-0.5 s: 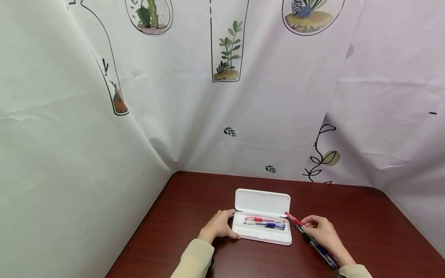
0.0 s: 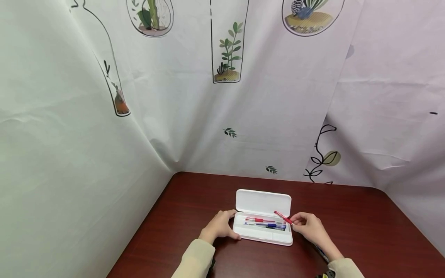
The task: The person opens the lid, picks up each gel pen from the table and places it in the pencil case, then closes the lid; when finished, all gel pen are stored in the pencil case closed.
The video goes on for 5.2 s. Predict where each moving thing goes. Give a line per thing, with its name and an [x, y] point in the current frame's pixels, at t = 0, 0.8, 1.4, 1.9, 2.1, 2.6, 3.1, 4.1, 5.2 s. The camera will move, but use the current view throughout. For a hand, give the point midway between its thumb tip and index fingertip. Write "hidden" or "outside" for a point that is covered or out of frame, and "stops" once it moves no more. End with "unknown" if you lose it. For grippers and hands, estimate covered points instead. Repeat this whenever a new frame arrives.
red gel pen with red cap: [292, 223] [278, 223] [268, 223] [263, 224] stops
right hand: [291, 228] [277, 228] [267, 228] [262, 228] [263, 225] [268, 225] [275, 225] [294, 229] [319, 237]

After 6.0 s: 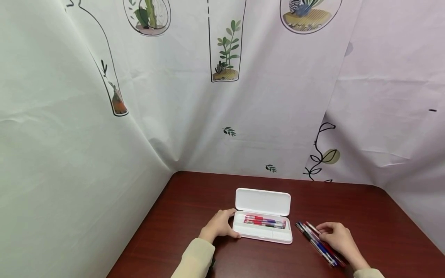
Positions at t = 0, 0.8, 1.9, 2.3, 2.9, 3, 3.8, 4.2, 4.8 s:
clear gel pen with red grip: [325, 239] [308, 230] [284, 226] [274, 224] [265, 223] stops
right hand: [318, 236] [302, 230] [277, 228] [270, 228] [259, 226] [257, 226] [272, 215] [280, 218] [294, 224]

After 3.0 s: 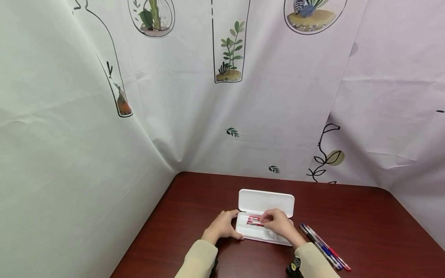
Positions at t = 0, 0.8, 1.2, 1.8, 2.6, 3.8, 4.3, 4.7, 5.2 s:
clear gel pen with red grip: [328, 247] [328, 247] [328, 247] [328, 247] [328, 247] [328, 245] [326, 241] [319, 235] [305, 228]
right hand: [261, 227] [275, 216] [283, 219] [298, 225] [313, 234] [323, 244] [321, 242] [315, 235] [301, 229]

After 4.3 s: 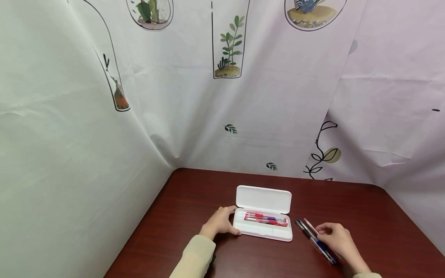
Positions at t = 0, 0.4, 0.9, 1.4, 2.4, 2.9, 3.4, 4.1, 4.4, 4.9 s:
clear gel pen with red grip: [322, 237] [315, 231] [302, 224] [285, 218] [265, 216] stops
right hand: [317, 238] [311, 231] [298, 225] [281, 222] [262, 220] [265, 213] [269, 216] [286, 219] [292, 222] [303, 227]

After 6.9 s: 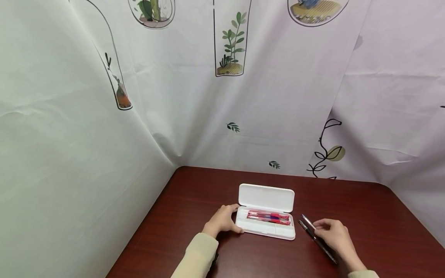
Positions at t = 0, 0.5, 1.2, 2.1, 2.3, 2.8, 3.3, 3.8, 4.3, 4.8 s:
blue gel pen: [319, 232] [309, 228] [291, 220] [267, 215] stops
right hand: [315, 232] [304, 229] [286, 221] [264, 219] [260, 218] [268, 215] [275, 217] [286, 219] [301, 227] [311, 236]

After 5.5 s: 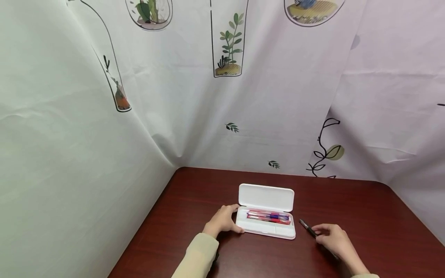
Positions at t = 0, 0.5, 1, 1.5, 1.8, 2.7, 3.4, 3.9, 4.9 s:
black gel pen: [318, 238] [312, 231] [295, 221] [280, 214] [274, 213] [268, 212] [268, 212] hidden hidden
white pencil case lid: [266, 198] [266, 198] [266, 198] [266, 198] [266, 198] [267, 198] [266, 202] [265, 211] [266, 220]
right hand: [315, 238] [310, 233] [294, 225] [279, 219] [272, 217] [273, 193] [271, 195] [271, 216] [272, 235]

